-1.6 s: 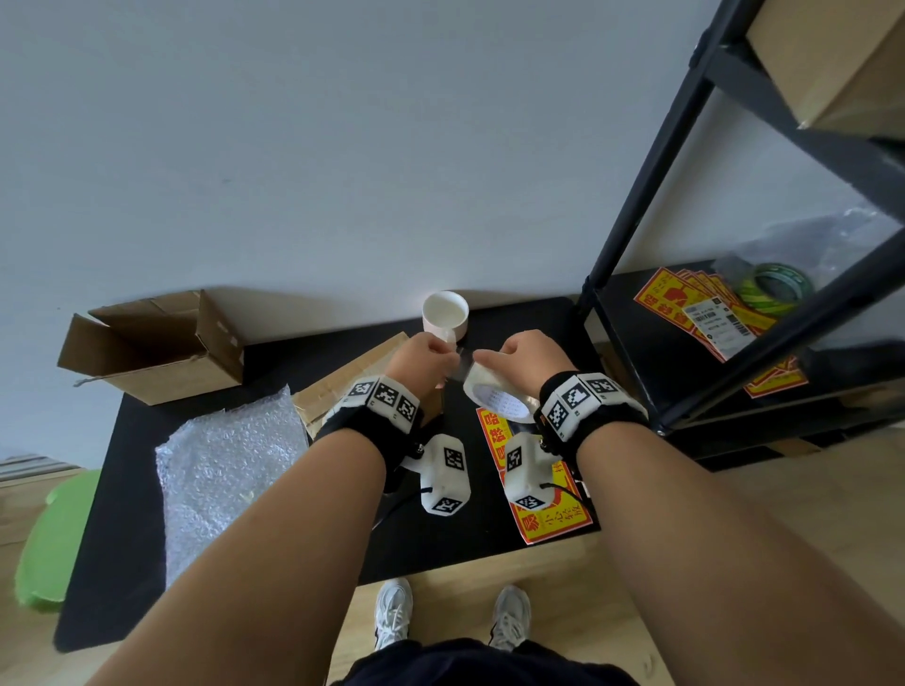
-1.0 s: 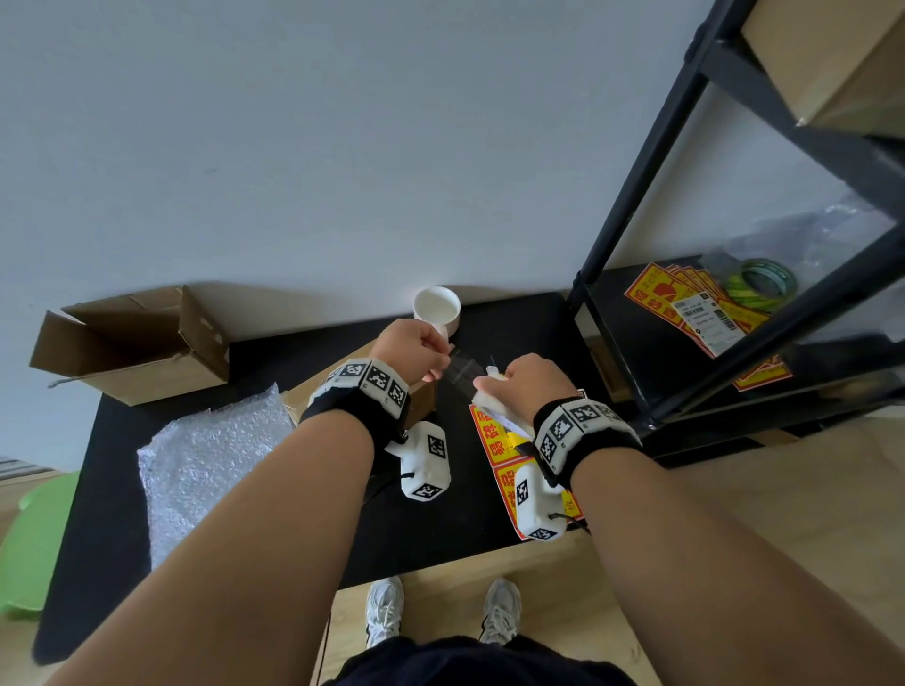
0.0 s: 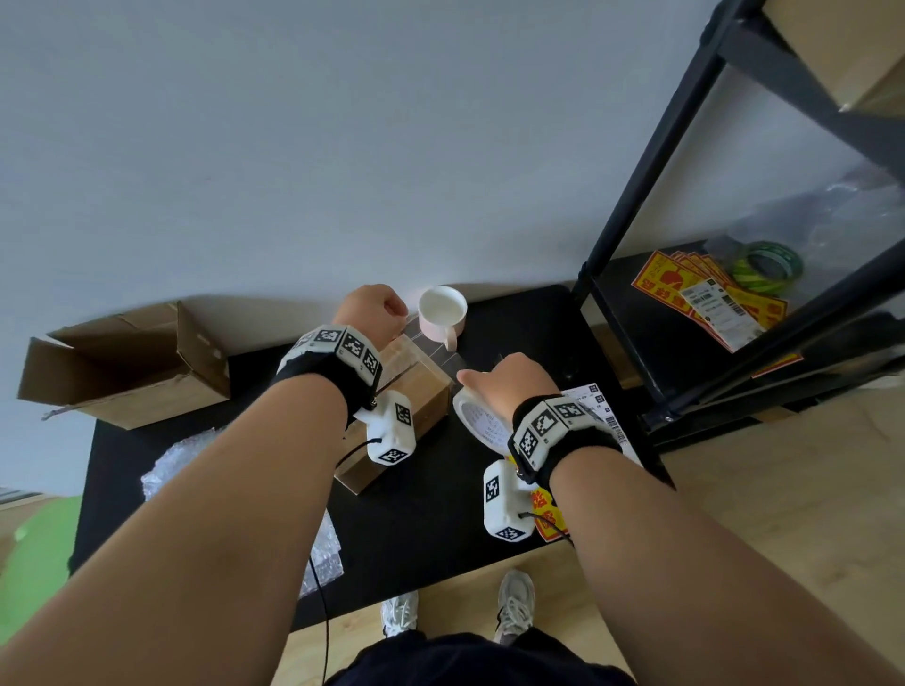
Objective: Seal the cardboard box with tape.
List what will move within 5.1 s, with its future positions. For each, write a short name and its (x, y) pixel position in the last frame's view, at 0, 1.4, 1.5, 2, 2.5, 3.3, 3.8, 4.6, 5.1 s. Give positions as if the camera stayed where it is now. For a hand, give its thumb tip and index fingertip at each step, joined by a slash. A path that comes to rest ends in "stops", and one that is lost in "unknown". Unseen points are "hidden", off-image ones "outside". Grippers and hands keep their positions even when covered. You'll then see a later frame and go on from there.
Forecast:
clear tape roll: (482, 417) (469, 419) (469, 418) (463, 379) (453, 359) (474, 354) stops
closed cardboard box: (396, 406) (390, 386) (389, 389) (405, 394) (415, 391) (463, 389) (464, 384) (483, 404) (476, 403)
yellow and black utility knife: hidden hidden hidden hidden hidden (521, 405) (517, 377) (480, 375) (471, 378)
left hand: (397, 317)/(404, 316) (410, 343)/(404, 363) (408, 343)/(396, 370) (384, 352)/(373, 381) (374, 353)/(358, 381) (442, 349)/(363, 329) (440, 350)/(365, 329) (425, 355)/(355, 342) (422, 358)/(351, 342)
right hand: (463, 373)/(490, 395) (455, 374)/(483, 393) (453, 374)/(480, 393) (461, 371)/(470, 381) (439, 354)/(452, 360) (528, 381)/(536, 372) (511, 396)/(528, 391) (486, 379)/(482, 338) (482, 384)/(477, 346)

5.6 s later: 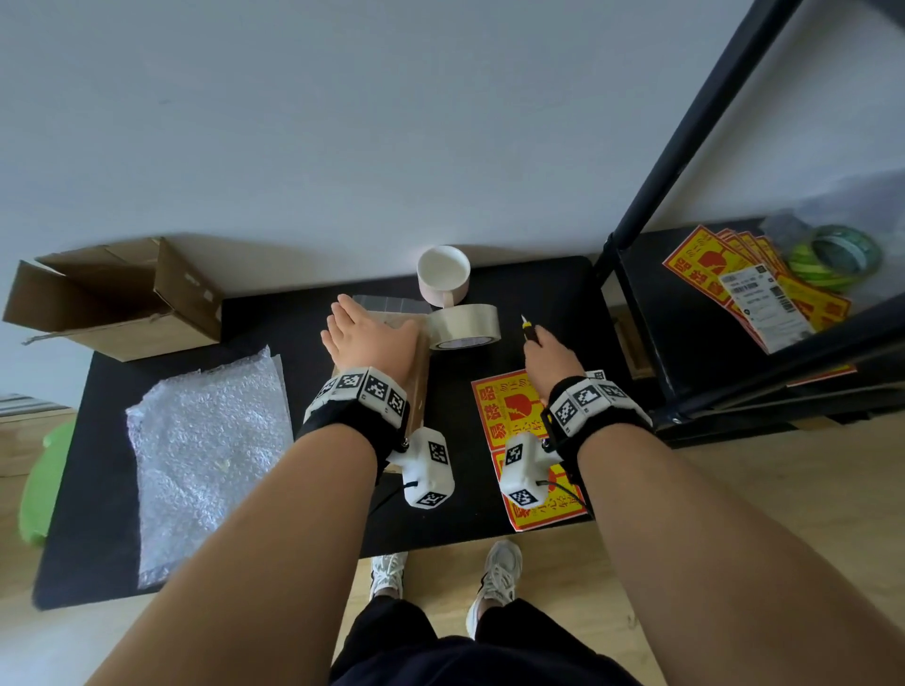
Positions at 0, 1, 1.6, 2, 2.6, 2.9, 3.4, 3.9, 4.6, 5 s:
clear tape roll: (465, 327) (458, 330) (498, 314) (535, 317) stops
closed cardboard box: (406, 385) (361, 386) (364, 388) (365, 387) (395, 374) (391, 385) (387, 386) (387, 394) stops
yellow and black utility knife: (530, 334) hidden (508, 378) stops
left hand: (401, 323)/(336, 297) (434, 320)/(338, 295) (425, 319)/(335, 297) (422, 320)/(342, 293) (352, 322)/(322, 308) (356, 334)/(359, 335) (357, 335)/(357, 330) (349, 330)/(364, 317) (354, 336)/(365, 323) (350, 338)/(379, 324)
right hand: (530, 342)/(532, 326) (462, 320)/(463, 312) (512, 322)/(508, 318) (532, 337)/(527, 333) (450, 314)/(449, 324) (414, 328)/(418, 316) (414, 331)/(408, 323) (418, 326)/(404, 311) (411, 326)/(399, 321) (412, 326)/(400, 321)

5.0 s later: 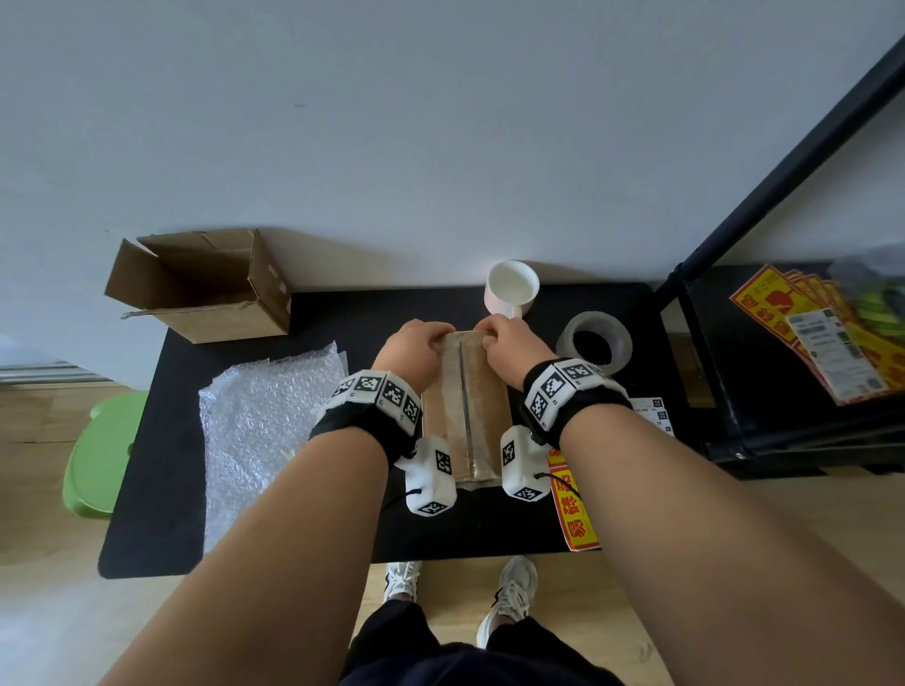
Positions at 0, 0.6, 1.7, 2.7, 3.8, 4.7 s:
clear tape roll: (594, 344) (594, 344) (594, 344) (594, 344) (551, 311) (553, 314)
closed cardboard box: (465, 403) (459, 411) (438, 367) (460, 344) (477, 389) (477, 389)
left hand: (428, 343)/(454, 332) (439, 371)/(429, 384) (415, 369)/(376, 313) (502, 353)/(491, 311) (547, 319)/(537, 275) (534, 281)/(533, 289)
right hand: (489, 336)/(474, 331) (477, 353)/(497, 381) (500, 355)/(496, 322) (587, 370)/(587, 359) (591, 332)/(569, 313) (587, 331)/(556, 316)

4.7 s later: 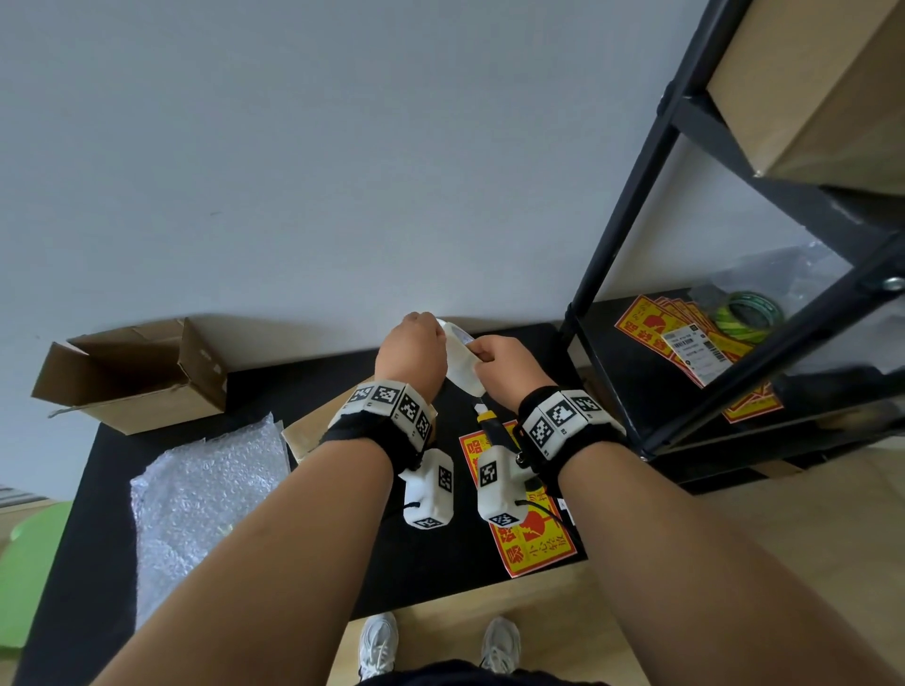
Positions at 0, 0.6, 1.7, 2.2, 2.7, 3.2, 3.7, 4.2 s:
clear tape roll: (461, 358) (463, 360) (495, 414) (474, 414) (465, 448) (452, 447) (439, 447) (440, 450)
left hand: (431, 331)/(433, 338) (433, 343)/(436, 344) (442, 365)/(449, 367) (418, 371)/(422, 356) (406, 367)/(410, 357) (391, 349)/(390, 330) (380, 352)/(385, 337) (389, 359)/(383, 352)
right hand: (482, 366)/(457, 358) (478, 359)/(465, 355) (477, 377)/(494, 397) (472, 384)/(482, 408) (452, 401)/(480, 425) (447, 411)/(468, 428) (435, 407)/(460, 422) (435, 407)/(466, 419)

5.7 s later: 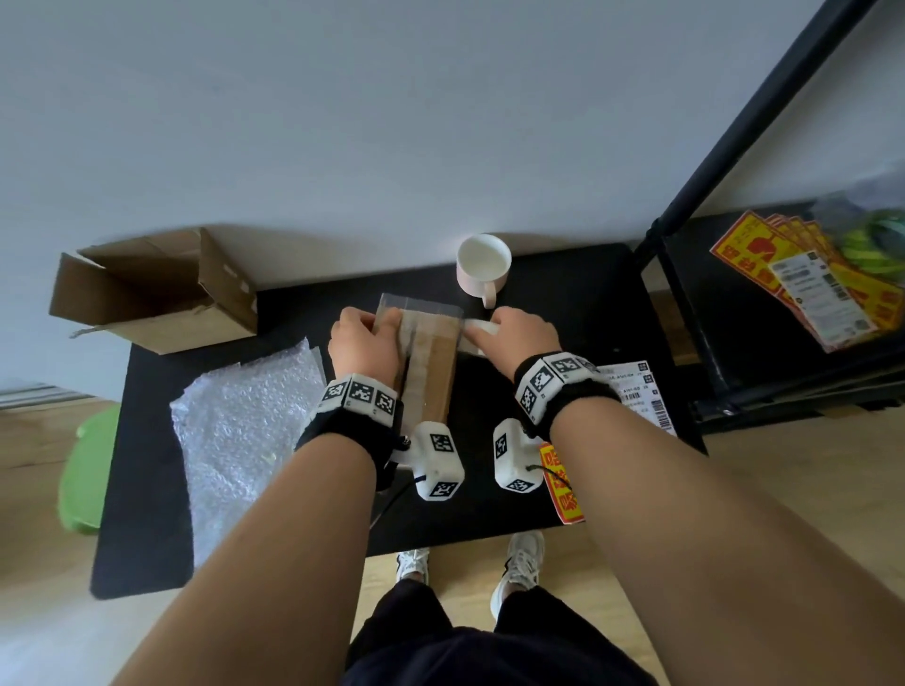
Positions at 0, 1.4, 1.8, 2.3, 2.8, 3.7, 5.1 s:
closed cardboard box: (420, 379) (445, 388) (446, 387) (443, 392) (438, 389) (439, 386) (427, 376)
yellow and black utility knife: hidden (549, 362) (557, 336) (483, 328) (480, 332) (554, 348) hidden
left hand: (390, 307)/(374, 322) (442, 311)/(418, 312) (438, 309)/(419, 316) (426, 317)/(421, 316) (428, 322)/(425, 318) (419, 323)/(422, 316) (449, 311)/(416, 310)
right hand: (465, 324)/(488, 340) (548, 387)/(563, 363) (560, 352)/(567, 339) (482, 341)/(483, 296) (491, 354)/(486, 298) (556, 366)/(569, 334) (481, 337)/(482, 316)

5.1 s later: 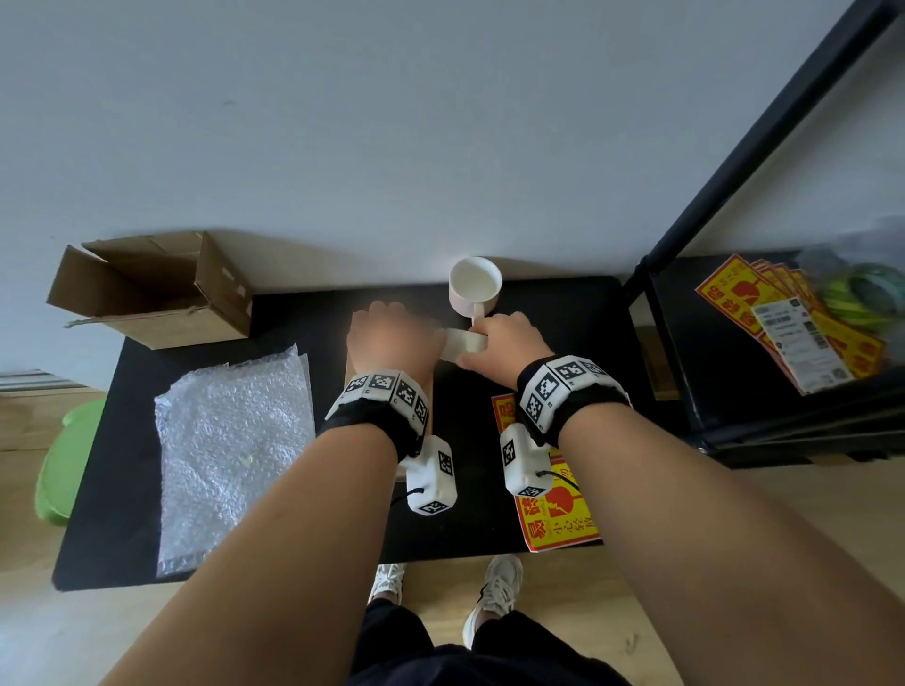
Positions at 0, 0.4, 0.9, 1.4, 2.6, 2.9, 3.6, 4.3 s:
clear tape roll: (465, 345) (480, 334) (527, 347) (506, 368) (529, 355) stops
left hand: (436, 327)/(405, 324) (435, 329)/(406, 326) (439, 327)/(404, 320) (396, 325)/(404, 321) (363, 344)/(373, 329) (362, 345)/(371, 331) (352, 336)/(380, 319) (380, 338)/(371, 329)
right hand: (466, 356)/(470, 335) (479, 327)/(486, 338) (528, 353)/(528, 362) (510, 354)/(506, 349) (427, 345)/(411, 332) (428, 347)/(413, 334) (430, 339)/(403, 324) (423, 341)/(415, 323)

